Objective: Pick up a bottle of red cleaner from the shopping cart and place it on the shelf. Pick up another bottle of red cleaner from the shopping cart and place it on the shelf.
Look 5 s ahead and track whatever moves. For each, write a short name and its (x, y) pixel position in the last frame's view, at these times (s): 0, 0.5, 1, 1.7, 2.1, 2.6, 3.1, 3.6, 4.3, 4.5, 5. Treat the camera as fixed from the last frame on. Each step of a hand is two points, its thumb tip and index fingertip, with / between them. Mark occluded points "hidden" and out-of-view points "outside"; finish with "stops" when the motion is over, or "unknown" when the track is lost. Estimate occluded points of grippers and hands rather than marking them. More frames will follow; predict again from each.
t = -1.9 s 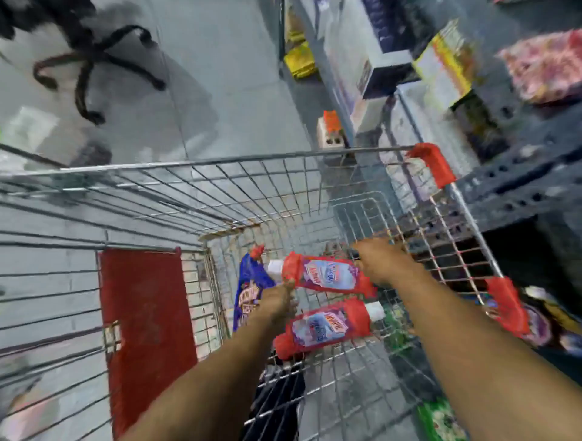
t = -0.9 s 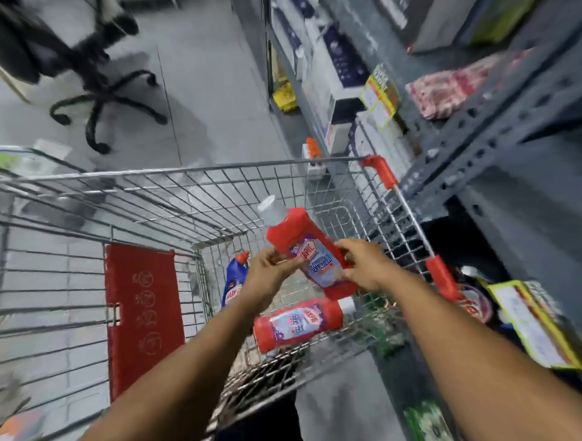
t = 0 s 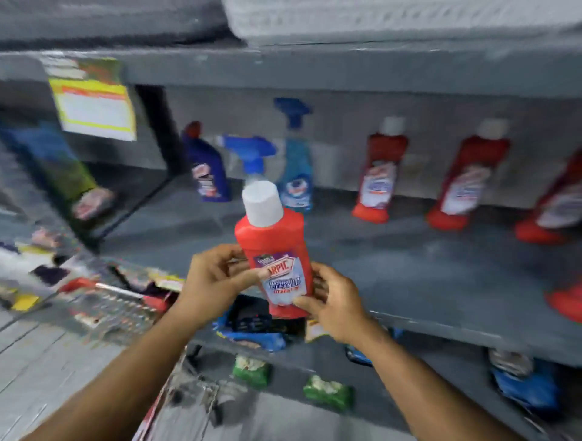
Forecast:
red Harpic bottle with white cap: (276, 259) (519, 258) (531, 260) hidden hidden hidden hidden hidden hidden (533, 255) (533, 255)
red Harpic bottle with white cap: (133, 432) (133, 432) (133, 432) (133, 432) (133, 432) (133, 430) (129, 430) (53, 395) (170, 287) (290, 271) (432, 245)
left hand: (265, 277)/(268, 259) (495, 264)/(484, 243) (499, 270)/(477, 234) outside outside outside outside outside (204, 353)/(197, 326) (294, 333)/(287, 309) (407, 297)/(396, 270)
right hand: (291, 301)/(294, 267) (494, 300)/(512, 270) (516, 300)/(542, 267) (155, 347)/(147, 337) (104, 377)/(103, 377) (155, 386)/(150, 387) (161, 371)/(149, 384) (70, 333)/(66, 329) (152, 211)/(149, 186) (285, 209)/(285, 183) (444, 191)/(453, 165)

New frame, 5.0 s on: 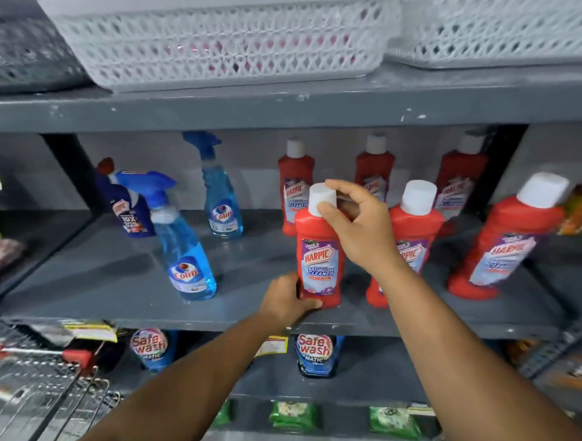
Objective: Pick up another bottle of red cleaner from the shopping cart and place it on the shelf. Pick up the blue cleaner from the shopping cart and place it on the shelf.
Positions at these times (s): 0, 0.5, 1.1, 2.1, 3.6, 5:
dark blue Harpic bottle with orange cap: outside outside outside outside (79, 267) (72, 267)
left hand: (322, 303)/(313, 279) (276, 303)/(263, 273) outside outside (89, 308)/(77, 278) (36, 322)/(38, 291)
right hand: (320, 204)/(322, 181) (296, 201)/(295, 180) outside outside (76, 266)/(76, 239) (119, 321)/(115, 281)

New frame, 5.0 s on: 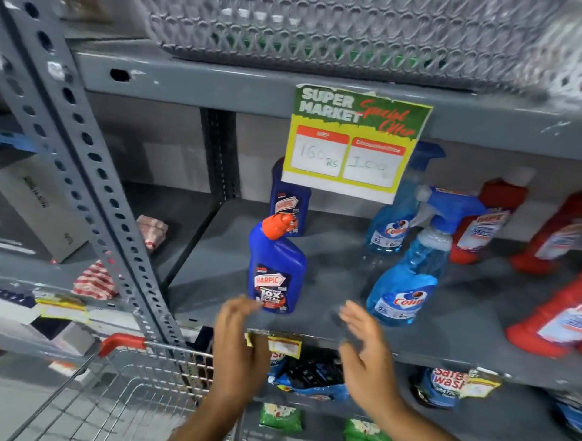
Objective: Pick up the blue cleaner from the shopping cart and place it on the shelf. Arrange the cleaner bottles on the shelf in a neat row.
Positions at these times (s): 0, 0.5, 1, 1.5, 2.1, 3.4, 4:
red Harpic bottle with white cap: (557, 321) (557, 321) (557, 321) (506, 296) (520, 297) (544, 300) (544, 300)
light blue Colin spray bottle: (416, 270) (411, 279) (401, 276) stops
left hand: (253, 334)/(263, 300) (376, 336)/(397, 294) (512, 372)/(501, 316) (498, 371)/(501, 311) (492, 376)/(492, 318) outside outside
right hand: (343, 346)/(345, 301) (400, 336)/(405, 301) (565, 374)/outside (526, 375)/(527, 323) (536, 370)/(534, 322) outside outside

